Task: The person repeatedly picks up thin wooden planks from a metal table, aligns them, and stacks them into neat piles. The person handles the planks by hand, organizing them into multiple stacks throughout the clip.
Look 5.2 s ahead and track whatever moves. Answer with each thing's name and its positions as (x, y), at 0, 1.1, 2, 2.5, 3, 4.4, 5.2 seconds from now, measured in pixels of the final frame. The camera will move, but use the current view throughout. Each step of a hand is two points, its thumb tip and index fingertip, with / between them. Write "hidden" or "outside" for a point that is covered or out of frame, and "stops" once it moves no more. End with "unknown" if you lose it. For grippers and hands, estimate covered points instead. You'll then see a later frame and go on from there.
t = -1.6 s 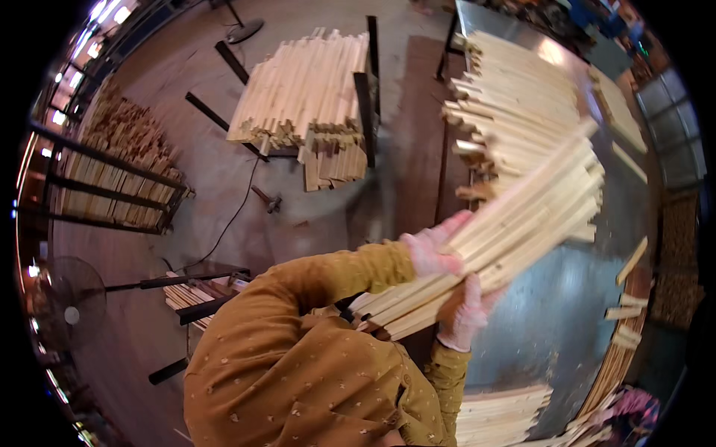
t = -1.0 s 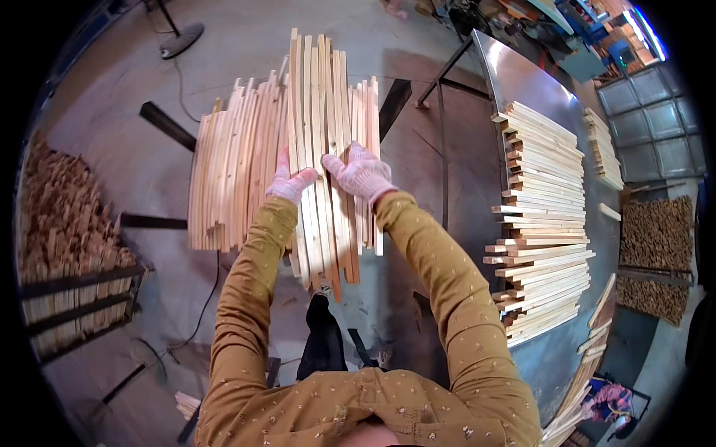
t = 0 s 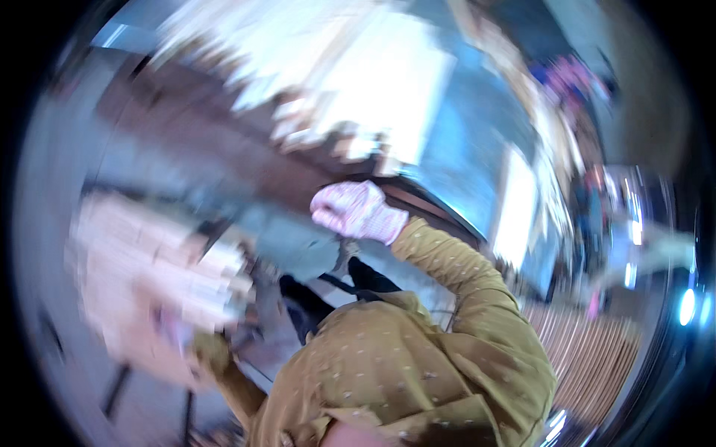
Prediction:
wide bundle of wooden planks: (515, 207) (486, 189) (469, 174) (471, 190) (471, 179) (476, 189) (499, 197)
pale wooden plank: hidden (494, 193) (510, 207) hidden hidden hidden hidden
pale wooden plank: hidden hidden hidden hidden hidden (429, 169) (420, 135)
left hand: (163, 288)/(158, 288) (472, 185)/(464, 163) (495, 215)/(487, 209) (477, 185)/(467, 175) (451, 141)/(443, 118) (440, 226)/(421, 244) (450, 225)/(438, 208)
right hand: (318, 216)/(322, 210) (490, 207)/(487, 209) (508, 209)/(499, 205) (488, 188)/(488, 187) (491, 168)/(497, 162) (473, 101)/(474, 92) (506, 88)/(499, 81)

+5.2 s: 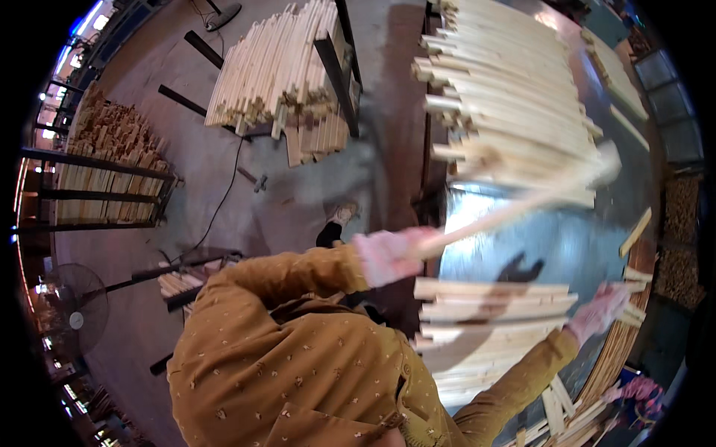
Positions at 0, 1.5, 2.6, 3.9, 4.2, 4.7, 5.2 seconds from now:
wide bundle of wooden planks: (487, 335) (499, 358) (567, 392) (511, 341) (517, 346) (519, 353) (519, 353)
pale wooden plank: hidden hidden hidden hidden hidden (493, 346) (530, 371)
left hand: (419, 265)/(435, 234) (505, 309)/(505, 277) (587, 324)/(592, 300) (485, 295)/(504, 267) (517, 297)/(525, 277) (546, 347)/(554, 339) (530, 390)/(544, 363)
right hand: (620, 288)/(620, 281) (492, 382)/(489, 383) (553, 406)/(566, 400) (489, 371)/(500, 378) (485, 366)/(499, 371) (460, 372)/(474, 381) (452, 365)/(465, 374)

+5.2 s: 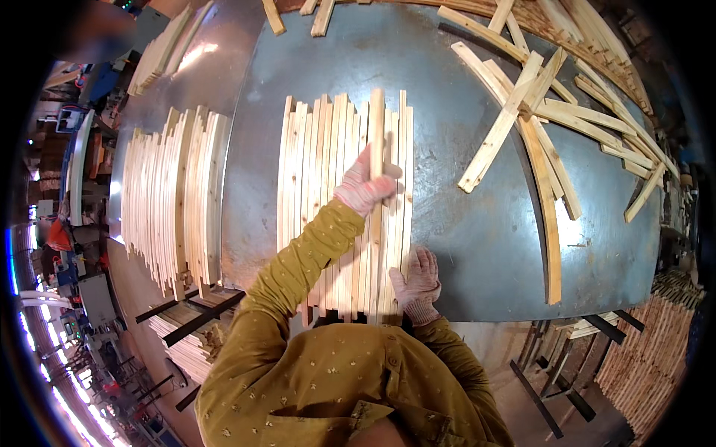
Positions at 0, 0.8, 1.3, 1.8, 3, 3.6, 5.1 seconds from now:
wide bundle of wooden planks: (336, 196) (336, 196) (336, 196) (336, 196) (320, 221) (153, 221) (188, 194)
pale wooden plank: (377, 179) (522, 251) (502, 136) (399, 110) hidden hidden hidden
left hand: (401, 178)/(383, 140) (419, 257)/(413, 242) (476, 298)/(471, 289) (259, 213)/(247, 208) (282, 214)/(269, 189) (123, 211)/(121, 186) (146, 184)/(152, 178)
right hand: (393, 269)/(414, 246) (479, 315)/(486, 293) (482, 244)/(481, 214) (407, 50)/(404, 65) (378, 224)/(403, 190) (184, 198)/(200, 151) (175, 197)/(187, 196)

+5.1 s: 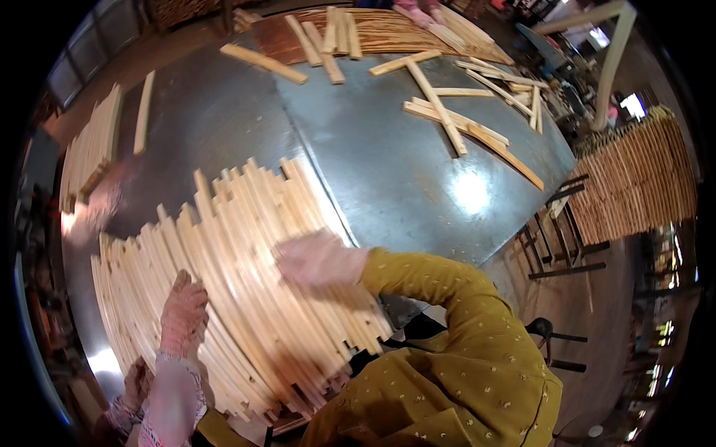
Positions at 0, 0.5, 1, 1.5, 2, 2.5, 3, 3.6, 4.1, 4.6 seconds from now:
pale wooden plank: (436, 106) (447, 115) (448, 168) (420, 192) stops
orange-brown wooden plank: (506, 154) (506, 154) (481, 151) (390, 195) (385, 199) stops
knotted wooden plank: (405, 61) (405, 61) (405, 61) (405, 61) (435, 87) (468, 138) (437, 191) (429, 191) (408, 187) (387, 233)
pale wooden plank: (447, 121) (447, 121) (447, 121) (447, 121) (447, 121) (447, 121) (455, 156) (459, 129) hidden hidden
pale wooden plank: (464, 118) (464, 118) (464, 118) (464, 118) (464, 118) (464, 118) (464, 118) (464, 118) (472, 151) (431, 167)
left hand: (193, 294)/(197, 283) (421, 232)/(413, 225) (460, 205)/(446, 207) (440, 214)/(423, 220) (436, 228)/(412, 228) (500, 174)/(475, 159) (460, 215)/(441, 211) (456, 215)/(444, 217) (449, 230)/(431, 230) (443, 234)/(409, 245)
right hand: (293, 271)/(306, 263) (443, 166)/(450, 155) (501, 174)/(503, 164) (408, 111)/(398, 97) (428, 90)/(425, 74) (469, 121)/(468, 101) (480, 165)/(480, 155) (499, 193)/(486, 180) (479, 160)/(479, 139) (426, 172)/(426, 167)

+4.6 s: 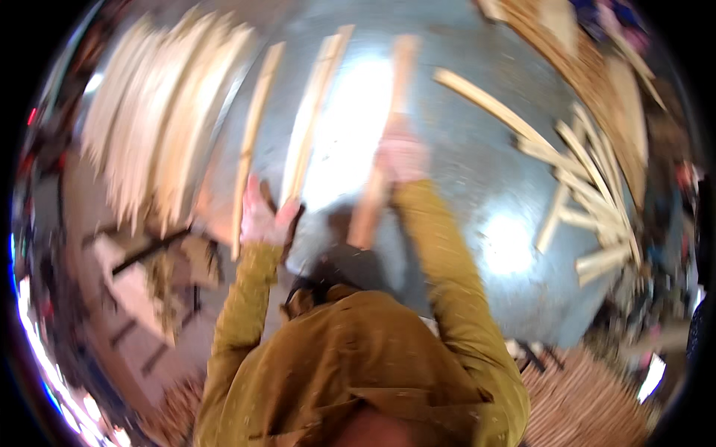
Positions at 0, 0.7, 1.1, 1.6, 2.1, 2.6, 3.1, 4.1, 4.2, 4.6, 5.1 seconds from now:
pale wooden plank: (386, 140) (317, 168) (317, 168) (317, 168) (317, 168) (317, 168) hidden hidden hidden hidden hidden
pale wooden plank: (554, 159) (542, 168) (463, 201) (261, 128) (256, 161) stops
pale wooden plank: (492, 106) (492, 106) (492, 106) (464, 106) (457, 163) (399, 159) (321, 150) hidden hidden hidden hidden
pale wooden plank: hidden (596, 166) (584, 152) (515, 134) (458, 123) (433, 200) (339, 166) hidden hidden hidden hidden
pale wooden plank: (556, 207) (556, 207) (556, 207) (556, 207) (556, 207) (556, 207) (556, 207) (510, 167) (506, 183) (375, 162) (338, 159)
pale wooden plank: hidden hidden hidden hidden hidden hidden hidden (581, 190) (576, 186) (499, 173) (379, 150)
pale wooden plank: hidden hidden hidden hidden hidden hidden hidden (583, 178) (573, 181) (484, 194) (386, 146)
left hand: (295, 202)/(251, 176) (375, 192)/(358, 173) (461, 239)/(455, 230) (254, 196)/(234, 178) (393, 207)/(385, 167) (376, 232)/(360, 229) (319, 254)/(278, 214) (475, 212)/(465, 179) (477, 225)/(468, 198) (367, 226)/(346, 211) (333, 234)/(286, 216)
right hand: (379, 140)/(387, 136) (499, 169)/(497, 166) (553, 138)/(570, 122) (494, 138)/(505, 107) (474, 109)/(441, 117) (430, 188)/(426, 189) (318, 201)/(330, 191) (548, 241)/(571, 231) (542, 244)/(565, 230) (484, 230)/(470, 199) (353, 210)/(377, 185)

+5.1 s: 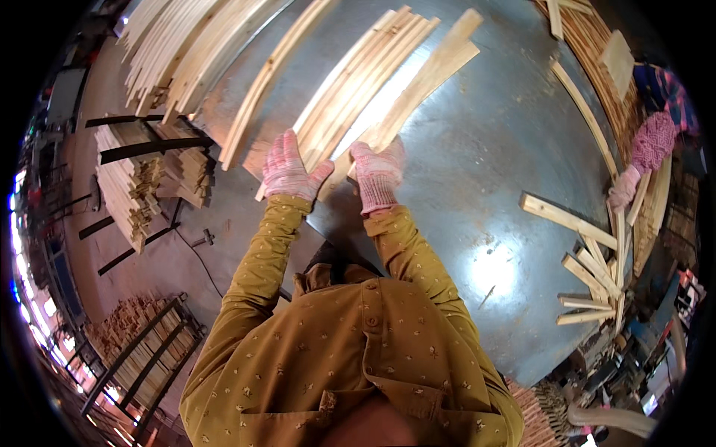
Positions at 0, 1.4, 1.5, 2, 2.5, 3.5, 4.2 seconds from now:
pale wooden plank: (408, 101) (309, 77) (328, 71) outside hidden hidden hidden
pale wooden plank: (416, 98) (364, 103) hidden hidden hidden hidden hidden
knotted wooden plank: (571, 221) (571, 221) (571, 221) (571, 221) (561, 214) (465, 169) (303, 51)
pair of wooden planks: hidden hidden hidden (629, 257) (618, 250) (561, 242) (409, 112)
left hand: (329, 166)/(288, 132) (303, 96)/(296, 87) (331, 72)/(337, 71) (425, 171)/(426, 155) (522, 219)/(532, 185) (399, 199)/(428, 208) (246, 145)/(242, 119)
right hand: (359, 149)/(392, 137) (340, 160)/(364, 129) (331, 186)/(344, 152) (567, 55)/(576, 62) (579, 211)/(598, 203) (535, 239)/(539, 211) (413, 75)/(426, 84)

